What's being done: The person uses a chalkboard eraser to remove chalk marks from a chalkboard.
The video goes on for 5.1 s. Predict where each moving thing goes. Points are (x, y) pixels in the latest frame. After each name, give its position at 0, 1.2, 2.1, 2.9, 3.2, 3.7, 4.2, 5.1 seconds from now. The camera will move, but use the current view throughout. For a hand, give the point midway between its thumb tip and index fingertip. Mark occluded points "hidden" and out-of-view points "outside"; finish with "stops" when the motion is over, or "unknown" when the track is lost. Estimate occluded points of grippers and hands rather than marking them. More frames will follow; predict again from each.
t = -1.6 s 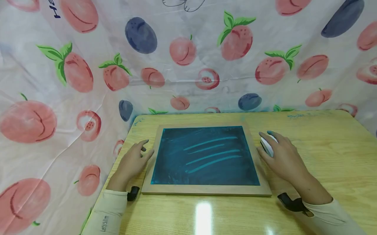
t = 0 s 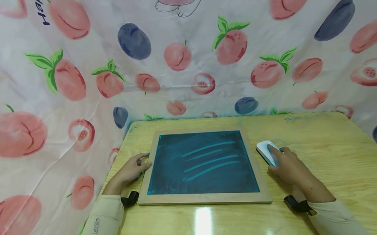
white chalkboard eraser: (270, 153) (259, 152) (246, 164) (236, 179) (241, 173) (250, 166) (236, 176) (232, 180)
right hand: (270, 155) (259, 152) (245, 166) (233, 181) (236, 174) (246, 166) (232, 177) (228, 180)

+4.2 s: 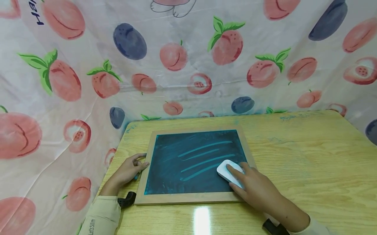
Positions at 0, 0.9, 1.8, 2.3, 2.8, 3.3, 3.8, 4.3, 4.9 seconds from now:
white chalkboard eraser: (232, 174) (228, 177) (242, 166) (223, 181) (223, 179) (242, 163) (232, 168) (206, 183) (220, 172)
right hand: (229, 175) (225, 178) (240, 168) (220, 186) (222, 183) (239, 166) (229, 173) (204, 189) (217, 175)

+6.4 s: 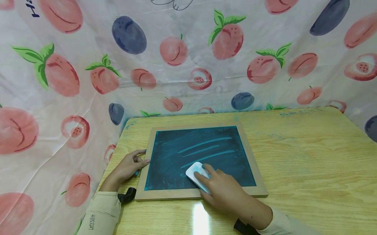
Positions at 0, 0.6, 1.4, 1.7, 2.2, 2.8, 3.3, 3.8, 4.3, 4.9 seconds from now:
white chalkboard eraser: (200, 177) (198, 176) (238, 165) (228, 167) (188, 179) (211, 167) (242, 153) (242, 153) (217, 167) (225, 161)
right hand: (198, 183) (196, 181) (235, 168) (225, 171) (185, 185) (209, 170) (239, 155) (239, 155) (215, 172) (222, 164)

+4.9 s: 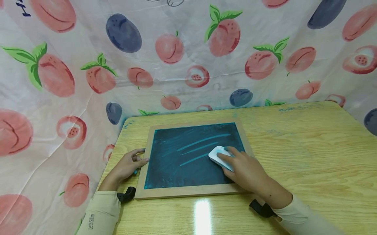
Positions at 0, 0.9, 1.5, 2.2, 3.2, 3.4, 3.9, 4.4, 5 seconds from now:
white chalkboard eraser: (223, 159) (235, 149) (207, 170) (229, 150) (214, 160) (206, 169) (220, 157) (234, 148) (222, 153)
right hand: (220, 162) (232, 152) (205, 174) (226, 153) (212, 165) (205, 173) (218, 160) (230, 150) (219, 157)

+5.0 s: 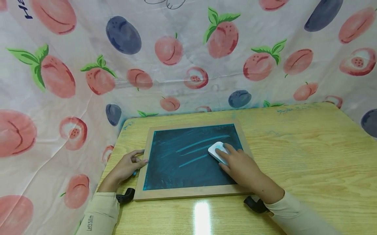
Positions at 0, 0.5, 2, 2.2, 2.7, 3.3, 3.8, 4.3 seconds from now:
white chalkboard eraser: (221, 153) (194, 165) (203, 159) (189, 167) (189, 166) (227, 145) (226, 145) (205, 156)
right hand: (218, 157) (192, 170) (200, 164) (186, 172) (187, 170) (224, 147) (223, 147) (205, 161)

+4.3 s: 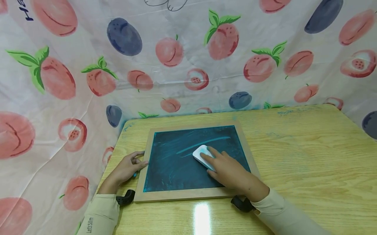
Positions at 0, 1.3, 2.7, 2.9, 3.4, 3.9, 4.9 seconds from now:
white chalkboard eraser: (206, 157) (220, 147) (222, 147) (226, 146) (219, 148) (189, 162) (229, 145)
right hand: (205, 162) (217, 150) (220, 150) (223, 148) (216, 151) (187, 167) (226, 148)

